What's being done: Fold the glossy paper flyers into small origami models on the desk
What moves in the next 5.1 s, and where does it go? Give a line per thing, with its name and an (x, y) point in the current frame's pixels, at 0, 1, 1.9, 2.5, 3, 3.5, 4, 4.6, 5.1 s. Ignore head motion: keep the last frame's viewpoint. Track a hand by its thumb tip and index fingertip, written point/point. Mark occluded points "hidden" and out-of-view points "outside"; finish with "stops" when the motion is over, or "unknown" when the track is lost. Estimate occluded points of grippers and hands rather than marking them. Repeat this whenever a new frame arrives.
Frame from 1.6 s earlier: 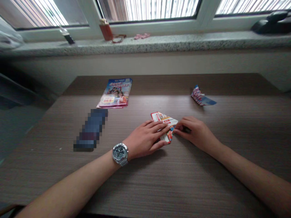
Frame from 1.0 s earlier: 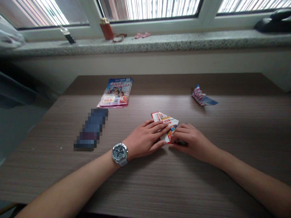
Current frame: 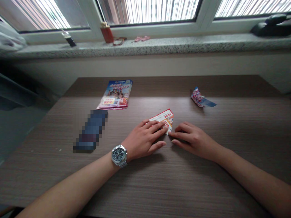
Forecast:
partly folded colorful paper flyer: (163, 122) (164, 123) (164, 124) (165, 124) (166, 125) (168, 121) stops
left hand: (165, 144)/(169, 129) (167, 152)/(173, 137) (166, 154)/(173, 140) (167, 153)/(173, 140) (167, 152)/(171, 140) (164, 126)/(169, 121) (164, 123)/(165, 112) stops
right hand: (175, 142)/(168, 137) (175, 132)/(175, 133) (178, 117)/(180, 119) (178, 116)/(180, 118) (174, 120)/(173, 116) (173, 120)/(172, 114) (174, 119)/(172, 111) stops

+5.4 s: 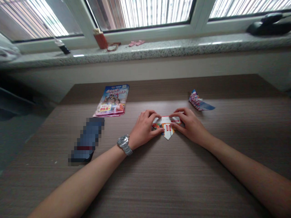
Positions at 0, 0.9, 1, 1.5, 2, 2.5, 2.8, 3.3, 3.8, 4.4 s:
left hand: (164, 130)/(162, 119) (164, 130)/(163, 117) (163, 130)/(163, 117) (163, 130)/(163, 115) (164, 130)/(163, 120) (163, 129)/(164, 123) (165, 131)/(165, 125) (164, 134)/(165, 125) (165, 137)/(167, 129) (166, 144)/(169, 132)
right hand: (172, 124)/(170, 118) (172, 123)/(170, 118) (172, 124)/(170, 118) (172, 124)/(168, 115) (172, 125)/(169, 120) (174, 131)/(169, 126) (175, 133)/(167, 127) (175, 134)/(166, 130) stops

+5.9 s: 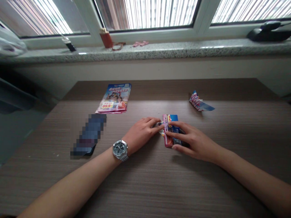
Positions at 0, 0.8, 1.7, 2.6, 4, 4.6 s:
left hand: (156, 131)/(165, 126) (158, 136)/(167, 130) (159, 137)/(168, 130) (163, 138)/(168, 130) (167, 142)/(167, 129) (168, 144)/(168, 127)
right hand: (175, 146)/(166, 134) (175, 128)/(172, 129) (173, 146)/(172, 138) (172, 122)/(171, 123) (175, 133)/(167, 125) (175, 133)/(168, 125)

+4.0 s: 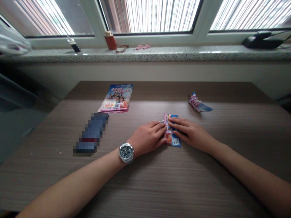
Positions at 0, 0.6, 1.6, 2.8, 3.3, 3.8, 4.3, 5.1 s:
partly folded colorful paper flyer: (170, 130) (168, 128) (167, 128) (165, 125) (167, 124) (169, 124) (170, 125) (165, 128)
left hand: (168, 140)/(168, 128) (168, 142)/(169, 127) (162, 147)/(172, 132) (161, 135)/(163, 124) (158, 131)/(163, 126) (160, 132)/(165, 126) (158, 125)/(162, 121) (156, 126)/(159, 117)
right hand: (175, 132)/(167, 125) (175, 132)/(168, 124) (176, 132)/(170, 123) (178, 133)/(171, 129) (179, 132)/(173, 128) (182, 128)/(176, 126) (183, 124)/(181, 123) (177, 127)/(174, 116)

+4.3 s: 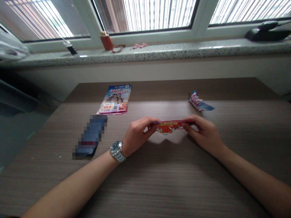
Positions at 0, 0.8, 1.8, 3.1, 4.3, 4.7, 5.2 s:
partly folded colorful paper flyer: (169, 126) (165, 129) (166, 129) (165, 128) (166, 133) stops
left hand: (157, 127)/(161, 123) (156, 128)/(159, 118) (162, 133)/(165, 126) (160, 132)/(162, 118) (162, 136)/(164, 126) (162, 136)/(164, 130) (163, 136)/(164, 131)
right hand: (184, 125)/(181, 124) (177, 128)/(173, 117) (175, 128)/(172, 120) (175, 128)/(173, 120) (174, 135)/(169, 131) (174, 137)/(167, 133) (172, 132)/(168, 128)

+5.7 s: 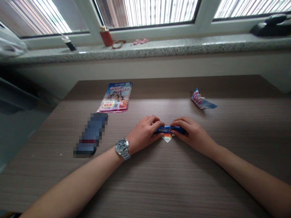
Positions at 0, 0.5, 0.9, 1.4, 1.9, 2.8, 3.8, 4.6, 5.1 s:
left hand: (164, 134)/(164, 126) (166, 138)/(168, 127) (166, 129)/(166, 131) (167, 130)/(167, 131) (168, 131)/(168, 133) (164, 126)/(163, 129) (170, 131)/(167, 133) (167, 129)/(168, 130) (162, 124)/(161, 126)

